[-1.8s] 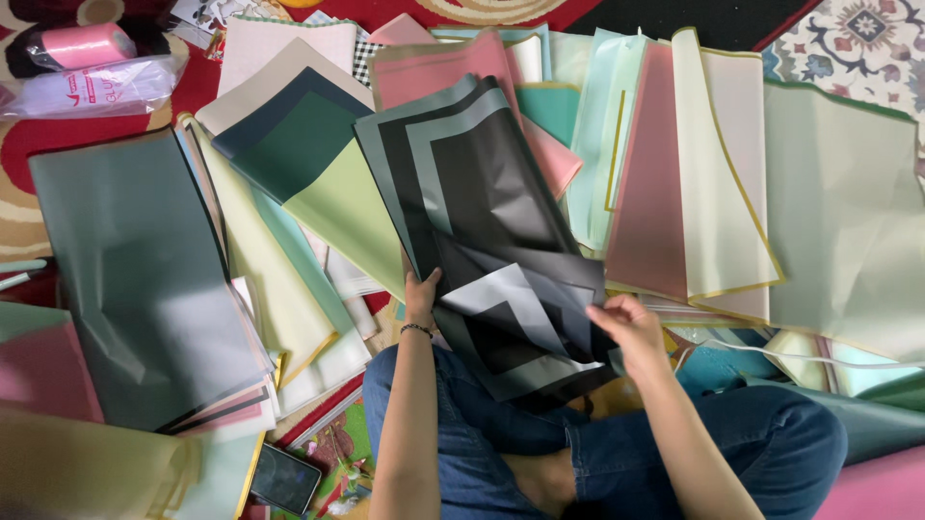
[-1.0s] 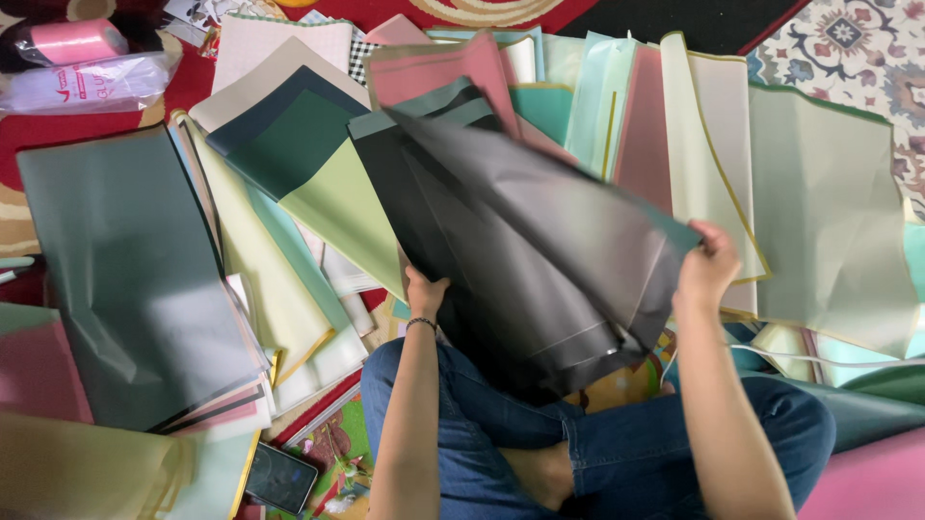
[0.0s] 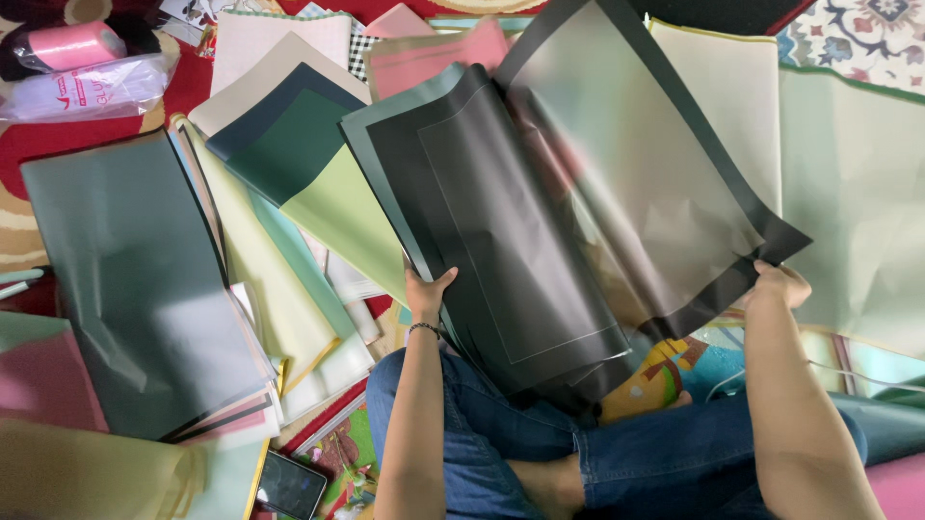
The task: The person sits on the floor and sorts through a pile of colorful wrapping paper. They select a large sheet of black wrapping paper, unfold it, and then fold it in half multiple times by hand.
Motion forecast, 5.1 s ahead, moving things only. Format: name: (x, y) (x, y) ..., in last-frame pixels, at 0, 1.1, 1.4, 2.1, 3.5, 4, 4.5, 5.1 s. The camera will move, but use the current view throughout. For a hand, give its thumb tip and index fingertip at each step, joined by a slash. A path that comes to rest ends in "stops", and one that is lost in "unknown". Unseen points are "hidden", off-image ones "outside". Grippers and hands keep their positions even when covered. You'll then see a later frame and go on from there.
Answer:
stack of black wrapping paper: (484, 238) (491, 238) (490, 237) (476, 256) (514, 215) (517, 209) (509, 212) (517, 207)
black sheet with teal border: (506, 224) (520, 225) (519, 224) (550, 180) hidden (739, 146) (737, 219) (754, 225)
left hand: (462, 269)/(418, 263) (460, 262)/(436, 257) (456, 254)/(459, 257) (454, 272)/(423, 258) (440, 271)/(418, 252) (445, 268)/(411, 247) (442, 269)/(406, 237) (442, 267)/(405, 240)
right hand: (765, 308)/(783, 264) (474, 319)/(492, 285) (462, 303)/(494, 280) (614, 193)/(617, 180) unknown

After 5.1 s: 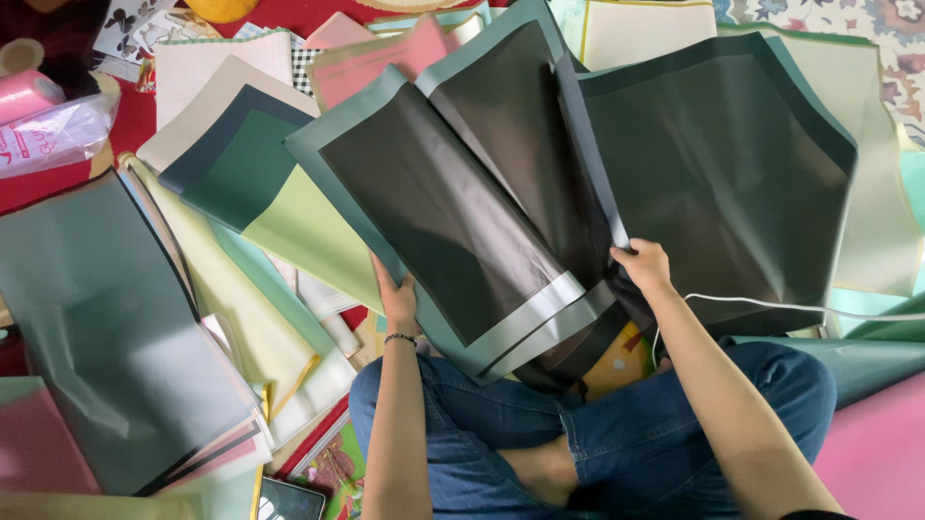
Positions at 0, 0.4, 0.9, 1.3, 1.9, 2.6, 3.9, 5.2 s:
stack of black wrapping paper: (477, 202) (467, 201) (460, 203) (463, 216) (457, 228) (430, 242) (373, 183) (373, 216)
black sheet with teal border: (715, 188) (718, 187) (685, 185) stops
black sheet with teal border: hidden hidden hidden hidden hidden hidden (457, 183) (390, 200)
left hand: (410, 272)/(369, 250) (411, 273)/(373, 247) (411, 266)/(379, 259) (427, 265)/(398, 264) (423, 274)/(401, 265) (402, 268)/(394, 268) (272, 258)/(268, 257) (335, 304)/(318, 304)
right hand: (608, 254)/(619, 256) (599, 251)/(614, 255) (502, 324)/(501, 294) (463, 365)/(466, 322) (473, 342)/(472, 336) (491, 307)/(500, 301) (566, 241)/(578, 226) (449, 305)/(443, 300)

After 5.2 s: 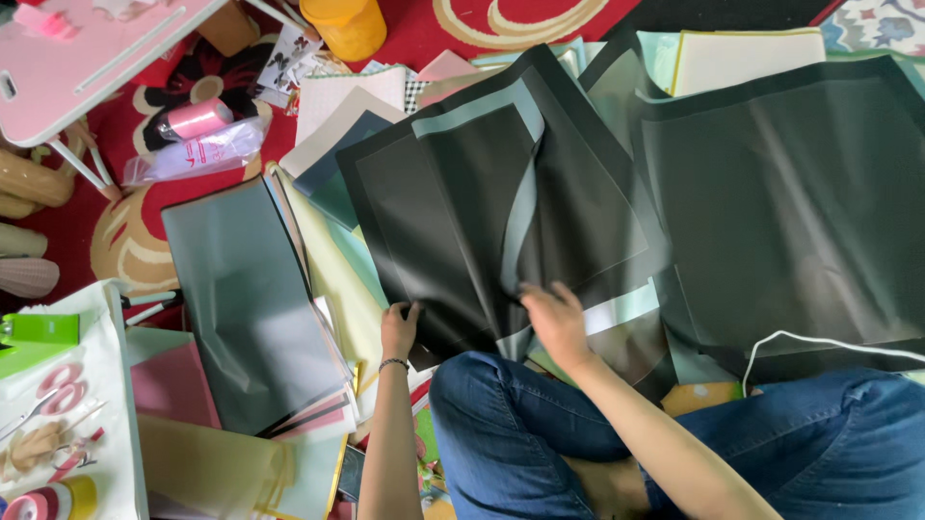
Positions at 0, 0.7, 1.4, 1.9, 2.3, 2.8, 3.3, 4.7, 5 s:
stack of black wrapping paper: (484, 209) (512, 190) (440, 234) (527, 177) (527, 177) (527, 177) (527, 177) (441, 226) (450, 236)
black sheet with teal border: (484, 209) (448, 225) (523, 239) (476, 209) (470, 194) (477, 197) (497, 212) (527, 205) (495, 200)
left hand: (422, 303)/(407, 303) (422, 300)/(409, 300) (411, 321)/(388, 316) (444, 281)/(441, 243) (472, 266)/(469, 272) (496, 279)/(493, 289) (410, 303)/(389, 278) (403, 339)/(400, 309) (480, 336)/(447, 298)
right hand: (530, 309)/(525, 304) (479, 338)/(483, 339) (622, 275)/(630, 272) (558, 283)/(568, 282) (504, 306)/(507, 305) (492, 309)/(515, 287) (626, 248)/(634, 246) (612, 268)/(619, 277) (606, 278)/(607, 280)

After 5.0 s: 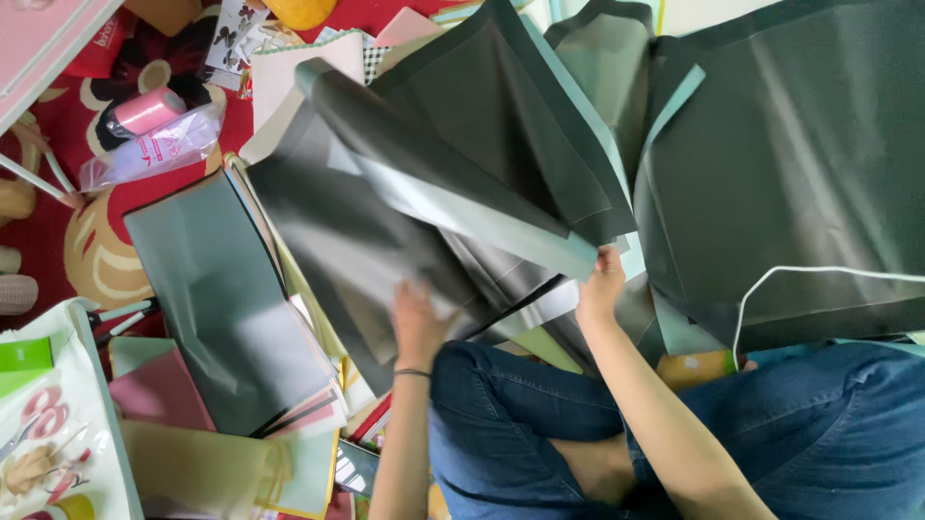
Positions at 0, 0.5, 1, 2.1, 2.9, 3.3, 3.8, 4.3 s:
stack of black wrapping paper: (390, 246) (443, 262) (470, 180) (394, 229) (394, 229) (394, 229) (394, 229) (425, 282)
black sheet with teal border: (462, 181) (474, 198) (533, 170) (553, 164) (516, 178) (598, 176) (842, 155) (624, 165)
left hand: (460, 324)/(422, 288) (566, 304)/(515, 261) (541, 204)/(529, 182) (536, 278)/(528, 269) (446, 260)/(428, 242) (484, 247)/(473, 241) (612, 275)/(635, 235) (524, 283)/(508, 254)
right hand: (588, 256)/(589, 258) (599, 287)/(615, 278) (599, 301)/(611, 292) (543, 289)/(538, 265) (615, 240)/(619, 250) (779, 150)/(788, 140) outside (462, 253)/(440, 248)

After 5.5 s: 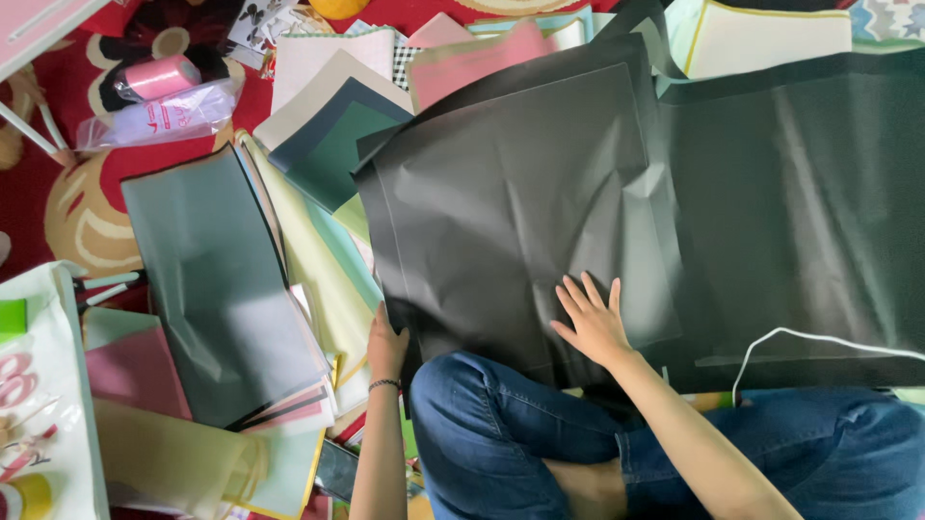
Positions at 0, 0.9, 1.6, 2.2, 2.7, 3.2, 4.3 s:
stack of black wrapping paper: (513, 231) (510, 165) (513, 157) (532, 196) (553, 212) (563, 200) (607, 121)
black sheet with teal border: (520, 231) (518, 216) (514, 228) (523, 231) (541, 241) (540, 236) (566, 206)
left hand: (407, 335)/(382, 304) (457, 218)/(425, 194) (429, 219)/(403, 201) (385, 284)/(377, 281) (401, 271)/(389, 276) (400, 270)/(386, 274) (436, 153)/(413, 158)
right hand: (552, 330)/(559, 298) (568, 235)/(580, 199) (597, 237)/(612, 209) (653, 228)/(679, 223) (672, 250)/(688, 264) (692, 250)/(694, 264) (696, 145)/(738, 157)

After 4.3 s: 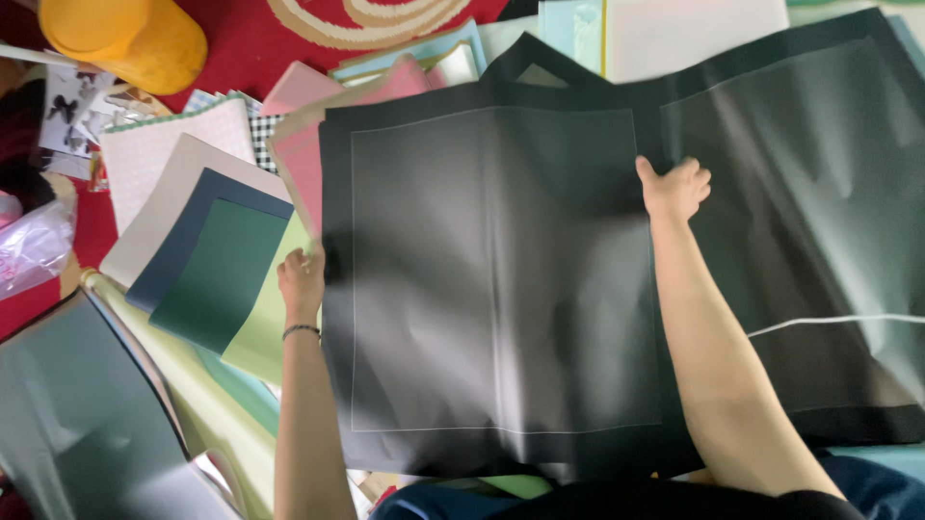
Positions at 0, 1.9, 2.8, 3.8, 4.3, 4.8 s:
stack of black wrapping paper: (499, 274) (502, 283) (499, 298) (497, 290) (505, 302) (503, 294)
black sheet with teal border: (499, 274) (502, 283) (499, 298) (497, 290) (505, 302) (503, 294)
left hand: (326, 251)/(303, 256) (645, 476)/(656, 462) (359, 297)/(323, 293) (353, 415)/(319, 416) (352, 428)/(339, 418) (350, 431)/(339, 414)
right hand: (632, 167)/(682, 170) (477, 139)/(481, 110) (624, 202)/(655, 191) (628, 399)/(686, 383) (655, 394)/(683, 378) (582, 454)/(576, 424)

